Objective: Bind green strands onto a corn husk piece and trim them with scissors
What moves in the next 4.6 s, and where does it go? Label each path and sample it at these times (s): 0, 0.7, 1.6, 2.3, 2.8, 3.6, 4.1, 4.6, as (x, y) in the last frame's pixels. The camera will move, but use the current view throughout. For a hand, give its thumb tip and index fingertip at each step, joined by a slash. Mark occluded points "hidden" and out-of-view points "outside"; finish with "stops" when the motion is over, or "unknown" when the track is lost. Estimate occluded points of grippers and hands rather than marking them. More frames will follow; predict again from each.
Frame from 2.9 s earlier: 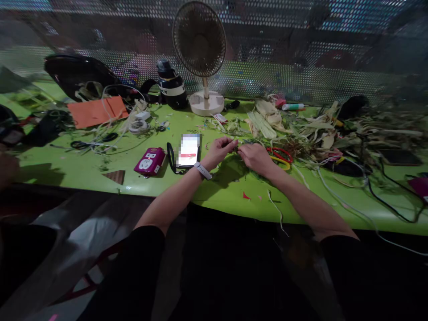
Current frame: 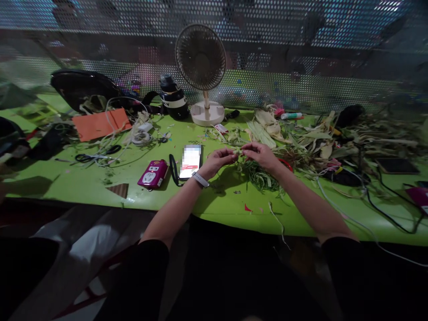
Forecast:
small husk piece bound with green strands: (239, 152) (247, 140) (244, 123) hidden hidden hidden hidden hidden
broad pale corn husk: (261, 135) (261, 135) (261, 135) (261, 135) (261, 135) (285, 123) (282, 116) (292, 110)
left hand: (237, 157)/(236, 155) (233, 150)/(232, 147) (238, 158)/(238, 158) (238, 160)/(240, 161) (239, 161)/(240, 161) (242, 156)/(239, 156) (281, 126)/(275, 127) (280, 119)/(273, 130)
right hand: (240, 153)/(241, 152) (247, 136)/(252, 139) (248, 116)/(249, 121) (277, 129)/(276, 128) (277, 133)/(276, 134) (288, 125)/(292, 129) (288, 126)/(288, 131) (283, 125)/(285, 129)

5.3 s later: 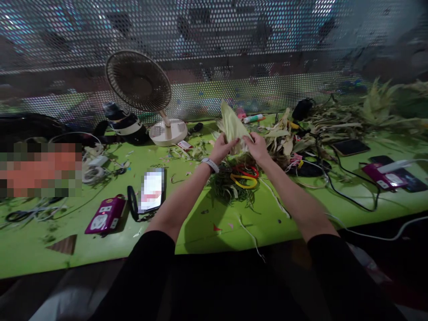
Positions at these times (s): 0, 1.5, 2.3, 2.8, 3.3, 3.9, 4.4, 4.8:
broad pale corn husk: (233, 125) (253, 130) (243, 138) (241, 133) (246, 137) (218, 146) (188, 138) (197, 146)
narrow pointed corn husk: hidden (206, 127) (234, 111) (210, 109) (221, 128) stops
bunch of thin green strands: (228, 185) (228, 185) (228, 185) (228, 185) (228, 185) (228, 185) (228, 185) (229, 176)
left hand: (238, 138)/(234, 135) (213, 132)/(208, 130) (234, 121)/(231, 118) (214, 123)/(213, 119) (244, 125)/(241, 132) (214, 139)/(210, 146) (192, 136)/(191, 137) (198, 146)/(196, 151)
right hand: (242, 136)/(246, 141) (262, 128)/(262, 132) (237, 144)/(240, 132) (247, 135)/(247, 138) (254, 134)/(251, 134) (228, 151)/(233, 154) unknown

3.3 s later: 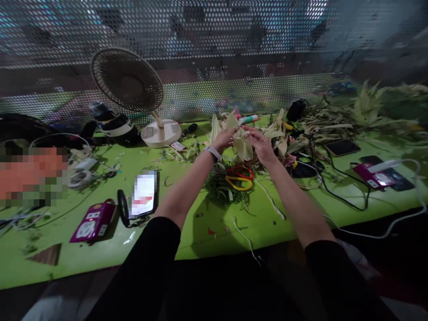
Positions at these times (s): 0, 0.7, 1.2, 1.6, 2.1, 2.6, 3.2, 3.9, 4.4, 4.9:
broad pale corn husk: (240, 138) (212, 148) (180, 141) (189, 149) (204, 172) (211, 174) (218, 172) (235, 154) (247, 150) (243, 150)
bunch of thin green strands: (224, 187) (224, 187) (224, 187) (223, 179) (222, 171) stops
thin corn husk strip: hidden hidden hidden hidden hidden hidden (188, 175) (200, 181) (207, 192) hidden
left hand: (238, 126)/(236, 133) (207, 141)/(204, 148) (184, 139)/(184, 139) (190, 149)/(189, 153) (207, 176)/(204, 175) (203, 174)/(202, 177) (193, 167)/(191, 172) (202, 172)/(208, 172) (211, 176)/(211, 182) unknown
right hand: (248, 135)/(245, 135) (221, 153)/(227, 156) unknown

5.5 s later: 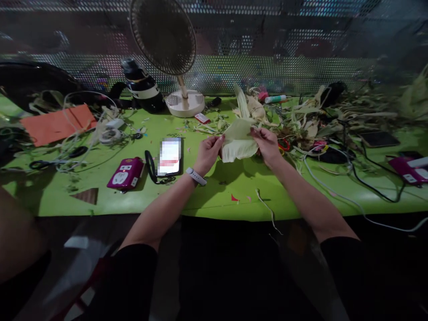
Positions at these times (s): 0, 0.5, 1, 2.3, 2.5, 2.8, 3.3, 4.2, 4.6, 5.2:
broad pale corn husk: (239, 141) (240, 144) (237, 149) (235, 154) (234, 149) (234, 156) (235, 156) (234, 161) (233, 157) (278, 126)
left hand: (227, 135)/(223, 146) (230, 138)/(226, 147) (235, 148)/(231, 153) (228, 154)/(221, 157) (231, 155)/(227, 156) (234, 160)/(230, 160) (233, 163)/(229, 162) (233, 165)/(229, 164) (229, 162)/(225, 165) (198, 132)/(194, 134)
right hand: (249, 127)/(252, 137) (240, 141)/(241, 140) (237, 147)/(240, 149) (239, 154)/(243, 159) (238, 155)/(241, 160) (234, 160)/(234, 159) (233, 161)/(233, 158) (234, 163)/(238, 166) (235, 161)/(237, 164) (281, 125)/(282, 127)

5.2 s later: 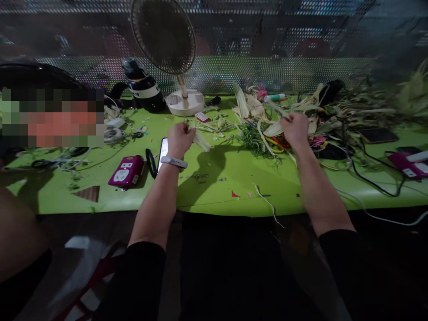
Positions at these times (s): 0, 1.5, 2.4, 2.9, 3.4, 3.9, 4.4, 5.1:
broad pale corn husk: (277, 123) (235, 149) (235, 151) (235, 150) (234, 151) (234, 154) stops
long pale corn husk strip: (200, 140) (218, 167) stops
left hand: (198, 130)/(194, 132) (236, 152)/(232, 153) (234, 154)/(231, 153) (235, 156)/(228, 155) (235, 157)/(234, 156) (236, 158)/(234, 158) (235, 158)/(233, 158) (232, 158)/(231, 160)
right hand: (280, 123)/(282, 124) (232, 154)/(234, 152) (233, 154)/(234, 153) (232, 156)/(233, 155) (232, 157)/(234, 154) (233, 157)/(234, 156) (233, 157)/(234, 157) (232, 157)/(240, 159)

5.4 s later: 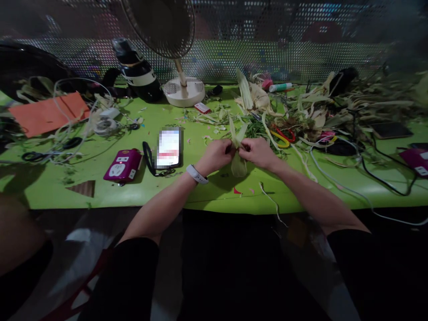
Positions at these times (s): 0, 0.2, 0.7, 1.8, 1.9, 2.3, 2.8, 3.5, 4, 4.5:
broad pale corn husk: (238, 150) (238, 146) (186, 106) (220, 116) (228, 120) (237, 137) (238, 151) (238, 144) (236, 139) (289, 113)
long pale corn husk strip: (220, 162) (220, 162) (220, 162) (259, 159) (257, 156) (261, 163) stops
left hand: (233, 152)/(231, 156) (231, 150)/(230, 154) (189, 114)/(189, 117) (224, 127)/(215, 131) (232, 132)/(222, 136) (237, 139)/(228, 143) (240, 144)/(231, 147) (240, 150)/(234, 152) (232, 153)/(232, 157) (197, 118)/(196, 124)
right hand: (240, 151)/(245, 155) (241, 149)/(243, 153) (286, 115)/(283, 118) (246, 145)/(256, 145) (243, 132)/(250, 141) (235, 136)/(243, 146) (233, 146)/(240, 150) (233, 151)/(236, 152) (239, 152)/(242, 155) (292, 108)/(291, 112)

